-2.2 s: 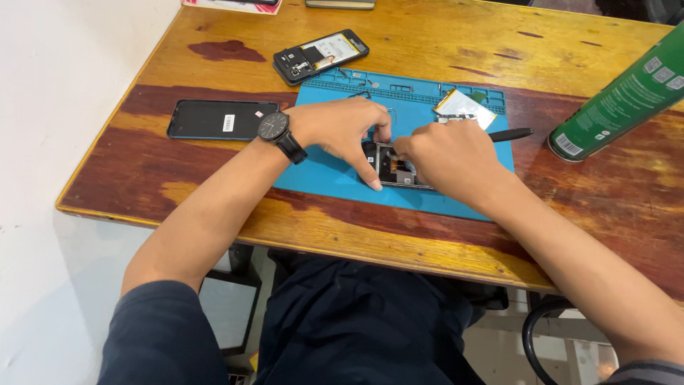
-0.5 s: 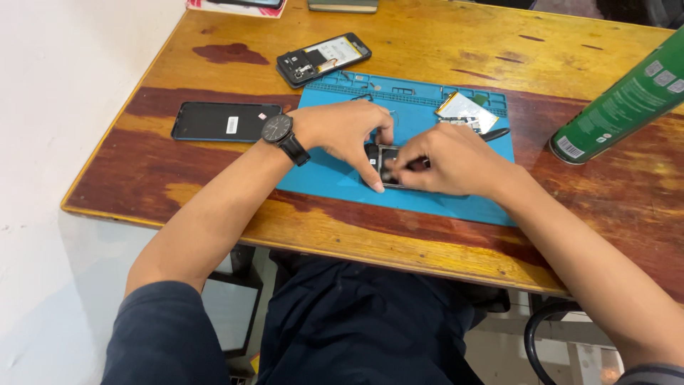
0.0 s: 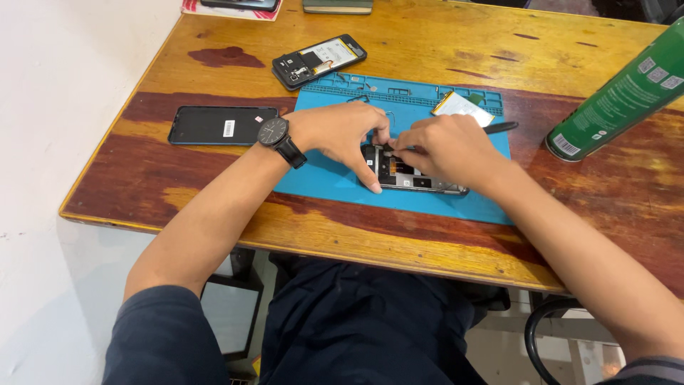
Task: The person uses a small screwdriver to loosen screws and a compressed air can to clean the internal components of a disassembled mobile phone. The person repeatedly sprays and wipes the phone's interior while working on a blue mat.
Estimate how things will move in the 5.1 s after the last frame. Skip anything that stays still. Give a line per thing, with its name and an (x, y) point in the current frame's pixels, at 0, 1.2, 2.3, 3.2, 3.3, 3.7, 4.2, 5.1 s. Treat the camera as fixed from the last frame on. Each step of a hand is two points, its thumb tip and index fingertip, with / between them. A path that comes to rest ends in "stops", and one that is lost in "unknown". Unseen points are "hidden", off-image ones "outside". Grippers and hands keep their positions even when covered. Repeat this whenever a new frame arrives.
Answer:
green aerosol spray can with red straw: (622, 96) (622, 96) (622, 96) (612, 105) (610, 99) (541, 93) (505, 110) (528, 99)
black cleaning brush: (492, 129) (493, 130) (440, 117) (510, 118) (518, 118) (551, 118) (510, 144) (532, 136)
left hand: (374, 193)/(378, 145) (371, 193)/(376, 146) (393, 166)/(381, 141) (372, 191)/(376, 142) stops
right hand: (402, 158)/(400, 152) (404, 173)/(399, 164) (416, 129)/(411, 108) (627, 65)/(629, 62) (622, 70)/(624, 69) (526, 112)/(543, 78) (487, 141)/(485, 102) (500, 120)/(521, 84)

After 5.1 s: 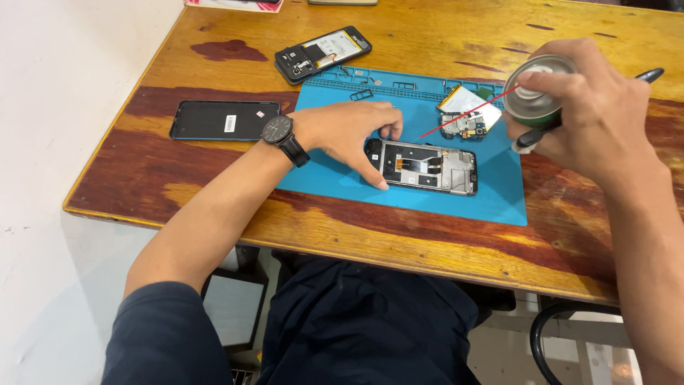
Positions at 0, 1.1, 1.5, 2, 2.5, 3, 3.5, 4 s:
green aerosol spray can with red straw: (537, 94) (600, 87) (601, 87) (623, 85) (608, 87) (614, 85) stops
black cleaning brush: (541, 133) (606, 113) (606, 114) hidden hidden hidden (428, 138) (444, 138)
right hand: (507, 115)/(529, 77) (562, 98)/(614, 40) (567, 95)/(609, 38) (606, 67)/(628, 50) (616, 76)/(630, 49) (624, 86)/(622, 76) (428, 134)/(429, 128) (427, 145)/(417, 133)

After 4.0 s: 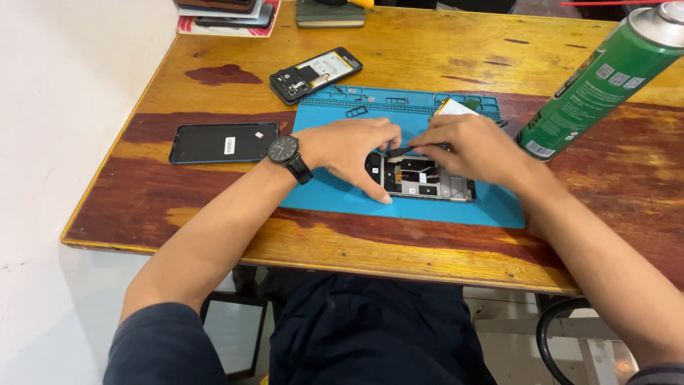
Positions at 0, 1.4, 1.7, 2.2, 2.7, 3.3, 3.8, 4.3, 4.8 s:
black cleaning brush: (436, 147) (455, 140) (443, 173) (436, 183) (453, 181) (463, 177) (443, 171) (470, 152) (470, 152)
left hand: (383, 203)/(388, 151) (378, 195)/(374, 146) stops
right hand: (420, 154)/(410, 144) (468, 158)/(442, 144) (429, 179)/(403, 160) (433, 190)/(406, 169) (437, 192)/(405, 173) (438, 198)/(400, 185) (438, 173)/(404, 153) (450, 171)/(423, 155) (455, 170)/(423, 158)

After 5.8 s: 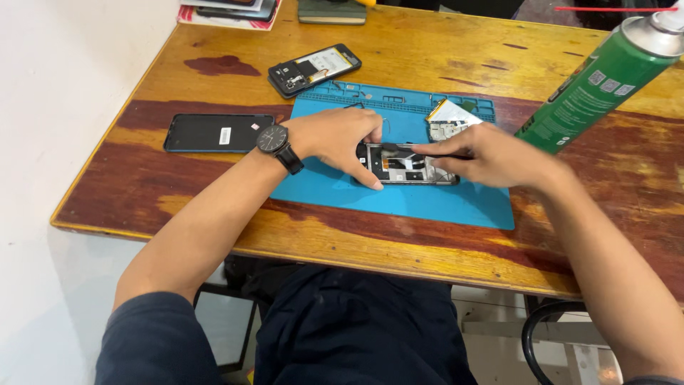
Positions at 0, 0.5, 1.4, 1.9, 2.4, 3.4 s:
black cleaning brush: (455, 156) (447, 165) (432, 173) (443, 177) (434, 170) (435, 170)
right hand: (437, 169)/(417, 153) (431, 176)/(403, 157) (424, 172)/(399, 151) (424, 187)/(393, 167) (416, 176)/(387, 152) (419, 174)/(392, 151)

